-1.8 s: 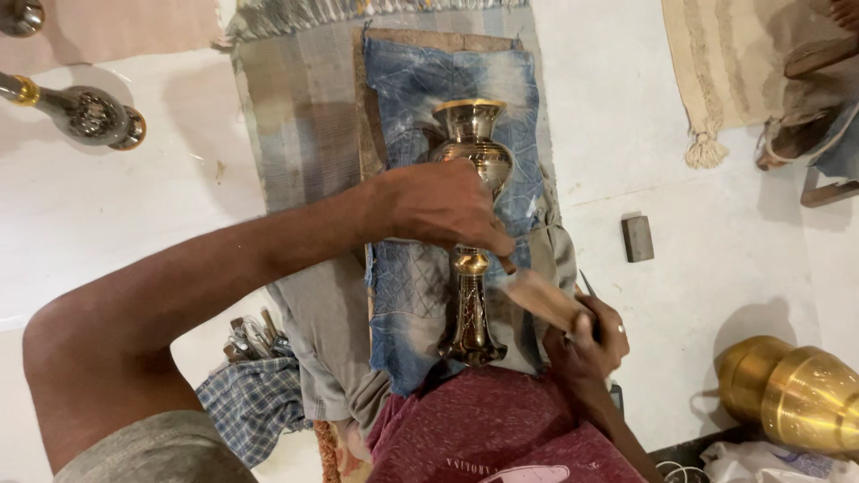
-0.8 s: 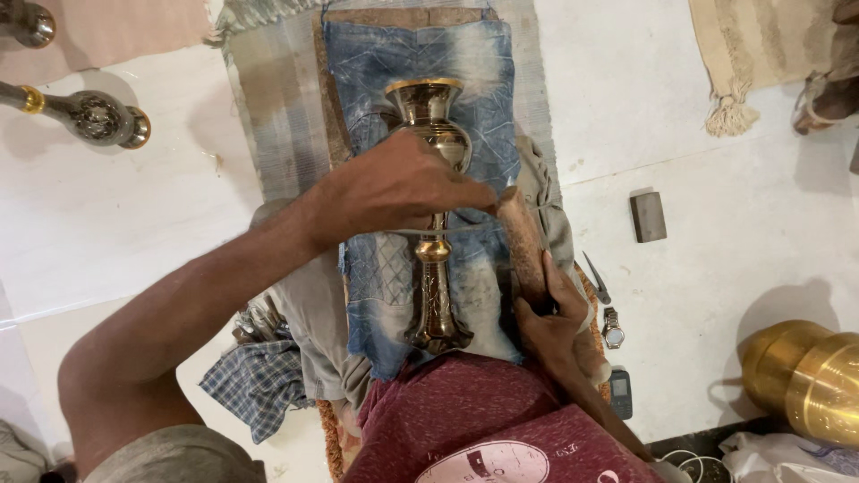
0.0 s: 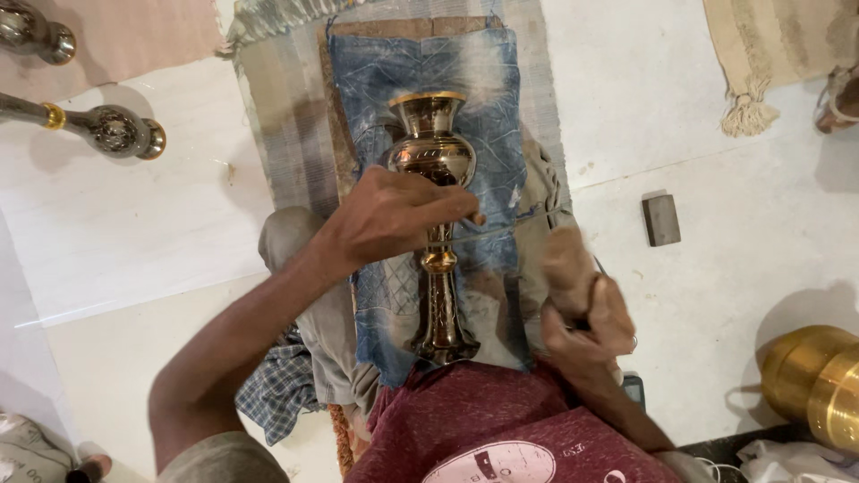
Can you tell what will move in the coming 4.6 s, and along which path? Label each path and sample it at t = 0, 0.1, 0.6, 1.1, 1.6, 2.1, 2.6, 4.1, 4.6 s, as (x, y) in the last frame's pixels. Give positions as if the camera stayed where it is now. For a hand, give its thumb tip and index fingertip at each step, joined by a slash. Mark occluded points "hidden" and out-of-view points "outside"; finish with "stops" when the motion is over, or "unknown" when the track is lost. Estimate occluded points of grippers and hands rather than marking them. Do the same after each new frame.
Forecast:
wooden mallet stick: (570, 284) (600, 275) (542, 238) (534, 217) (551, 191) (635, 197) (561, 307) (489, 400) (469, 394)
small metal engraving chisel: (466, 215) (465, 210) (422, 197) (435, 198) (448, 199) (461, 199) (477, 229) (352, 217) (402, 202)
left hand: (444, 195)/(475, 198) (437, 197)/(466, 194) (403, 189)/(415, 179) (415, 206)/(410, 208) (421, 212)/(433, 196) (422, 206)/(461, 184) (456, 203)/(485, 218) (371, 221)/(354, 202) (420, 208)/(404, 186)
right hand: (563, 291)/(599, 273) (571, 286)/(589, 267) (554, 285)/(559, 219) (577, 214)/(510, 200) (588, 197)/(553, 176) (600, 250)/(653, 197) (535, 310)/(554, 283) (494, 365)/(494, 345) (482, 356)/(476, 341)

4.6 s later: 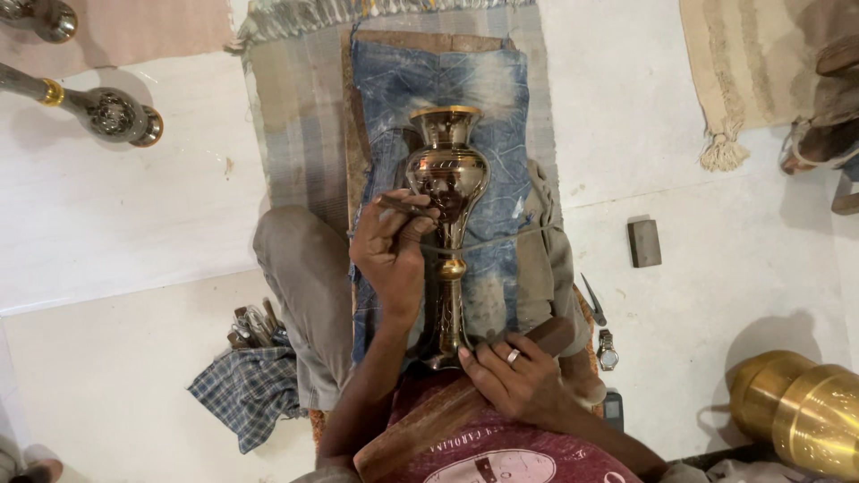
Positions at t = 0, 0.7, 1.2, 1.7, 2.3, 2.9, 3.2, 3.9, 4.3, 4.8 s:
wooden mallet stick: (459, 402) (509, 173) (531, 180) (567, 187) (596, 185) (592, 203) (545, 254) (540, 299) (548, 292) (531, 278)
small metal engraving chisel: (407, 207) (419, 212) hidden hidden hidden (450, 207) (458, 213) (482, 243) (466, 232) (476, 217)
left hand: (423, 214)/(411, 191) (424, 221)/(424, 198) (427, 221)/(419, 202) (420, 233)/(417, 230) (407, 234)/(413, 236) (418, 225)/(448, 201) (424, 220)/(466, 209) (466, 224)/(485, 236) (439, 217)/(472, 222) (464, 206)/(480, 201)
right hand: (473, 366)/(468, 350) (563, 204)/(479, 162) (556, 210)/(441, 158) (528, 227)/(411, 197) (553, 214)/(444, 186) (594, 249)/(593, 197) (564, 294)/(571, 256) (547, 318)/(559, 300) (555, 326)/(574, 290) (509, 317)/(542, 274)

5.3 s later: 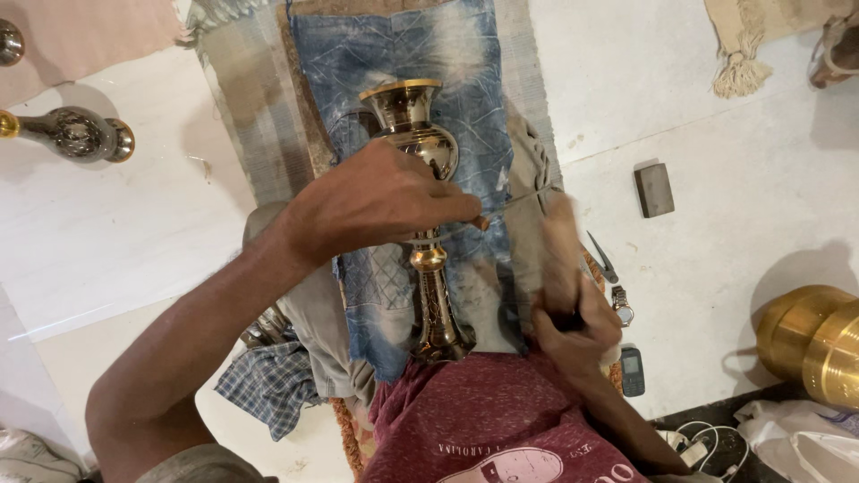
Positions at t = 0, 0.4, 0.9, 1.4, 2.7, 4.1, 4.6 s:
wooden mallet stick: (561, 271) (596, 261) (531, 187) (487, 175) (497, 196) (532, 243) (605, 246)
small metal engraving chisel: (470, 217) (462, 209) (427, 207) (395, 206) hidden (471, 202) (460, 200)
left hand: (452, 199)/(468, 201) (439, 186)/(457, 195) (410, 201)/(424, 181) (388, 202)/(394, 193) (409, 222)/(431, 204) (435, 174)/(474, 192) (433, 182)/(463, 185)
right hand: (540, 295)/(566, 263) (576, 268)/(598, 243) (580, 211)/(541, 179) (558, 195)/(481, 160) (558, 223)/(542, 184) (534, 294)/(561, 245) (570, 268)/(602, 242)

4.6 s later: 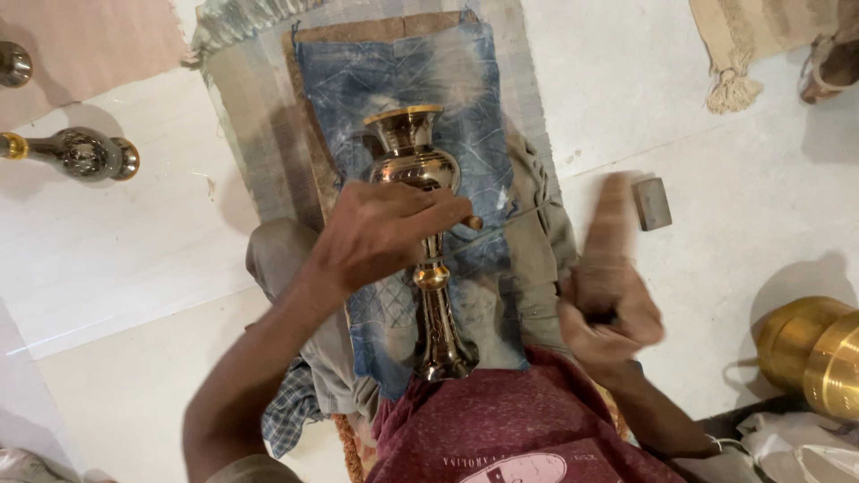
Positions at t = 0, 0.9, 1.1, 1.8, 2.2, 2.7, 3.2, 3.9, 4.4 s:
wooden mallet stick: (605, 262) (472, 212) (461, 225) (453, 235) (459, 218) (482, 213) (504, 213) (516, 265) (546, 274)
small metal engraving chisel: (462, 217) hidden hidden hidden hidden hidden hidden (463, 196) (465, 217)
left hand: (435, 200)/(465, 203) (391, 210)/(388, 236) (415, 215)/(402, 230) (425, 210)/(409, 205) (413, 218)/(402, 205) (401, 229)/(414, 211) (409, 219)/(438, 194) (428, 180)/(477, 183) (443, 190)/(476, 209)
right hand: (571, 282)/(602, 259) (557, 223)/(480, 194) (554, 231)/(467, 211) (528, 224)/(455, 214) (553, 221)/(497, 202) (548, 240)/(527, 204) (554, 261)/(559, 208) (522, 317)/(542, 262) (527, 308)/(557, 265)

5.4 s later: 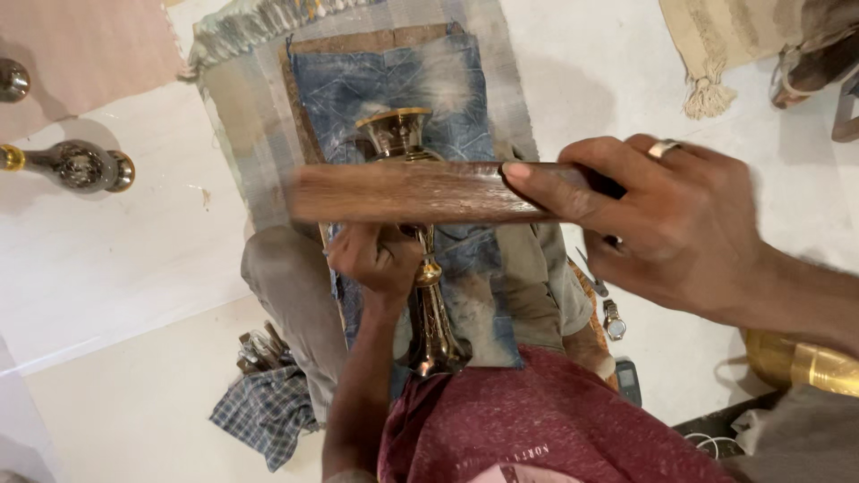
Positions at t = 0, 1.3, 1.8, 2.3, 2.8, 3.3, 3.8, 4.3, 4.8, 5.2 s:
wooden mallet stick: (497, 192) (486, 182) (495, 187) (524, 252) (559, 217) (493, 128) (494, 137) (506, 154) (490, 155) (515, 180)
small metal engraving chisel: hidden hidden (361, 169) (446, 170) (459, 179) (410, 166) hidden hidden hidden hidden
left hand: (378, 221)/(385, 200) (386, 212)/(386, 189) (374, 184)/(368, 166) (419, 173)/(458, 155) (433, 184)/(468, 170) (394, 186)/(409, 153) (396, 203)/(391, 174) (397, 201)/(401, 188) (398, 194)/(406, 164) (416, 201)/(437, 161)
right hand: (585, 204)/(512, 173) (539, 201)/(451, 167) (538, 238)/(531, 177) (524, 310)/(532, 272) (569, 256)/(578, 214) (583, 157)/(509, 113) (548, 158)/(415, 128) (538, 177)/(409, 155) (583, 173)/(483, 139) (576, 226)/(551, 159)

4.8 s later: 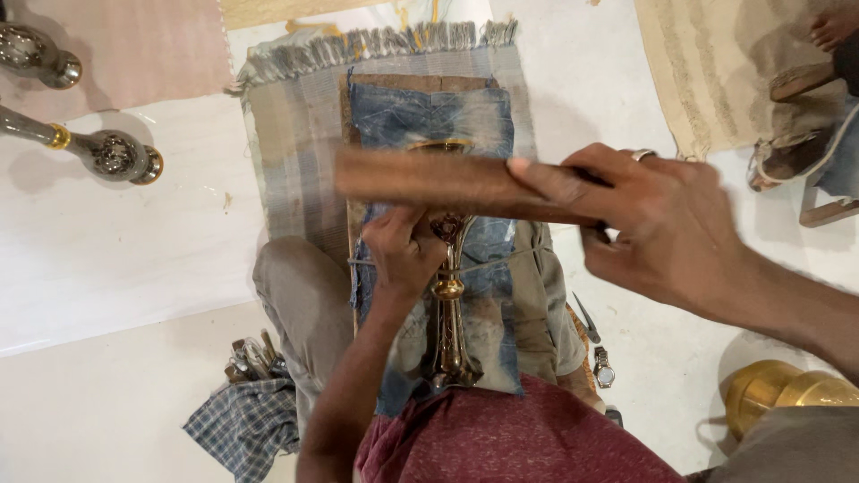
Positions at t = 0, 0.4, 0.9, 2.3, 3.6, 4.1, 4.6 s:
wooden mallet stick: (517, 189) (535, 215) (560, 230) (489, 173) (488, 180) (459, 193) (452, 436)
small metal engraving chisel: hidden hidden (445, 191) hidden hidden hidden (374, 235)
left hand: (419, 218)/(433, 191) (435, 226)/(462, 191) (430, 193)/(455, 176) (418, 223)/(424, 203) (411, 222)/(414, 197) (383, 214)/(385, 200) (393, 243)/(384, 226)
right hand: (597, 215)/(516, 173) (584, 264)/(571, 199) (570, 286)/(588, 225) (570, 205)/(465, 147) (531, 210)/(427, 166) (536, 213)/(487, 174) (489, 409)/(479, 377)

